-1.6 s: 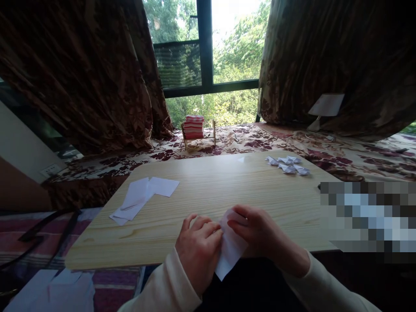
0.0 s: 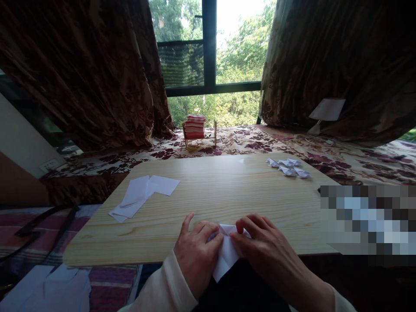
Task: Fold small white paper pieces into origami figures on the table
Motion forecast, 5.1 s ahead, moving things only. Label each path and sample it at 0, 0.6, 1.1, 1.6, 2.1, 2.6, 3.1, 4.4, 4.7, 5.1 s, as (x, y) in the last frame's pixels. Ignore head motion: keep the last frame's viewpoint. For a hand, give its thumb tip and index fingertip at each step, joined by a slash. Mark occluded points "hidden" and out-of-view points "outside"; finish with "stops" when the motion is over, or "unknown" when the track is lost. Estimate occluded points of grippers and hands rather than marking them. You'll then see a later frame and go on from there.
white origami paper sheet: (227, 250) (226, 251) (226, 251) (226, 251) (226, 251) (226, 252) (225, 253) (241, 247) stops
left hand: (219, 244)/(227, 241) (219, 242)/(227, 241) (219, 243)/(227, 241) (219, 243)/(226, 238) (219, 240)/(225, 238) (223, 243)/(230, 233) (219, 240)/(223, 224) (230, 247)/(234, 235) (233, 251)/(238, 240) (234, 250)/(238, 238)
right hand: (235, 240)/(233, 244) (234, 245)/(233, 248) (234, 244)/(234, 247) (236, 248)/(232, 247) (236, 247)/(232, 249) (236, 252)/(230, 245) (241, 251)/(233, 250) (263, 227)/(239, 223) (262, 250)/(248, 257) (235, 205)/(227, 198)

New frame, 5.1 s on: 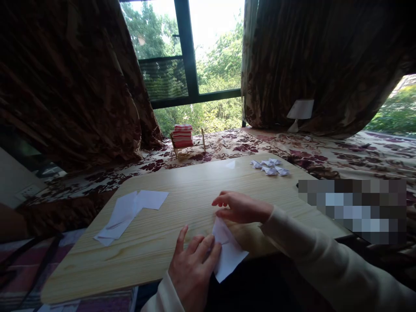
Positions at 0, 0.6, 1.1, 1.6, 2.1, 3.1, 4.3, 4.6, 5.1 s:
white origami paper sheet: (227, 251) (227, 256) (225, 249) (227, 263) (226, 268) (224, 271) (219, 274) stops
left hand: (218, 259)/(224, 245) (218, 257)/(223, 245) (211, 233)/(215, 225) (213, 230)/(216, 236) (213, 232)/(216, 240) (208, 257)/(214, 248) (199, 274)/(208, 255) (199, 275)/(207, 257) (193, 279)/(203, 260)
right hand: (220, 212)/(213, 207) (221, 229)/(214, 223) (226, 228)/(232, 236) (227, 236)/(227, 236) (223, 241)/(221, 242) (218, 243)/(222, 251) (210, 253)/(212, 259) (209, 256)/(211, 262) (211, 261)/(209, 263)

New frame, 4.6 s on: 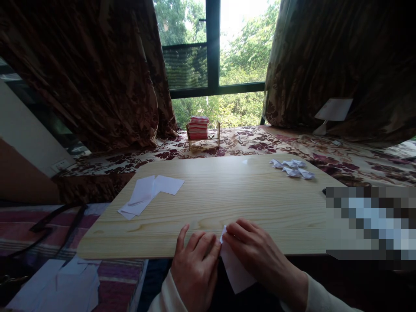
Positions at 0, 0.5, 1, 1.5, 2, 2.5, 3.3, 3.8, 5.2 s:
white origami paper sheet: (236, 262) (235, 262) (235, 263) (238, 260) (240, 257) (243, 252) (240, 238) (244, 247) (231, 207)
left hand: (217, 258)/(225, 243) (211, 260)/(222, 245) (210, 262)/(223, 244) (216, 257)/(224, 241) (216, 256)/(225, 242) (219, 255)/(230, 243) (227, 221)/(226, 225) (229, 223)/(230, 209) (231, 217)/(230, 218)
right hand: (226, 243)/(228, 249) (227, 248)/(226, 249) (227, 248)/(225, 250) (239, 245)/(232, 244) (240, 235)/(229, 234) (243, 222)/(234, 224) (248, 222)/(243, 226) (249, 223)/(242, 227) (241, 218)/(239, 228)

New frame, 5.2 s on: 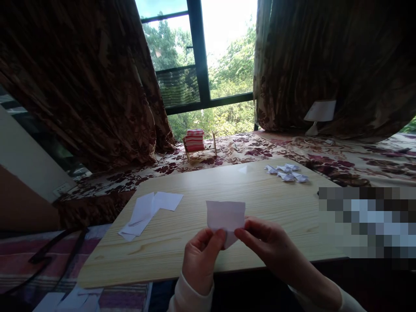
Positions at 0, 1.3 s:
left hand: (225, 232)/(226, 232) (227, 229)/(226, 248)
right hand: (235, 232)/(236, 242) (230, 224)/(228, 235)

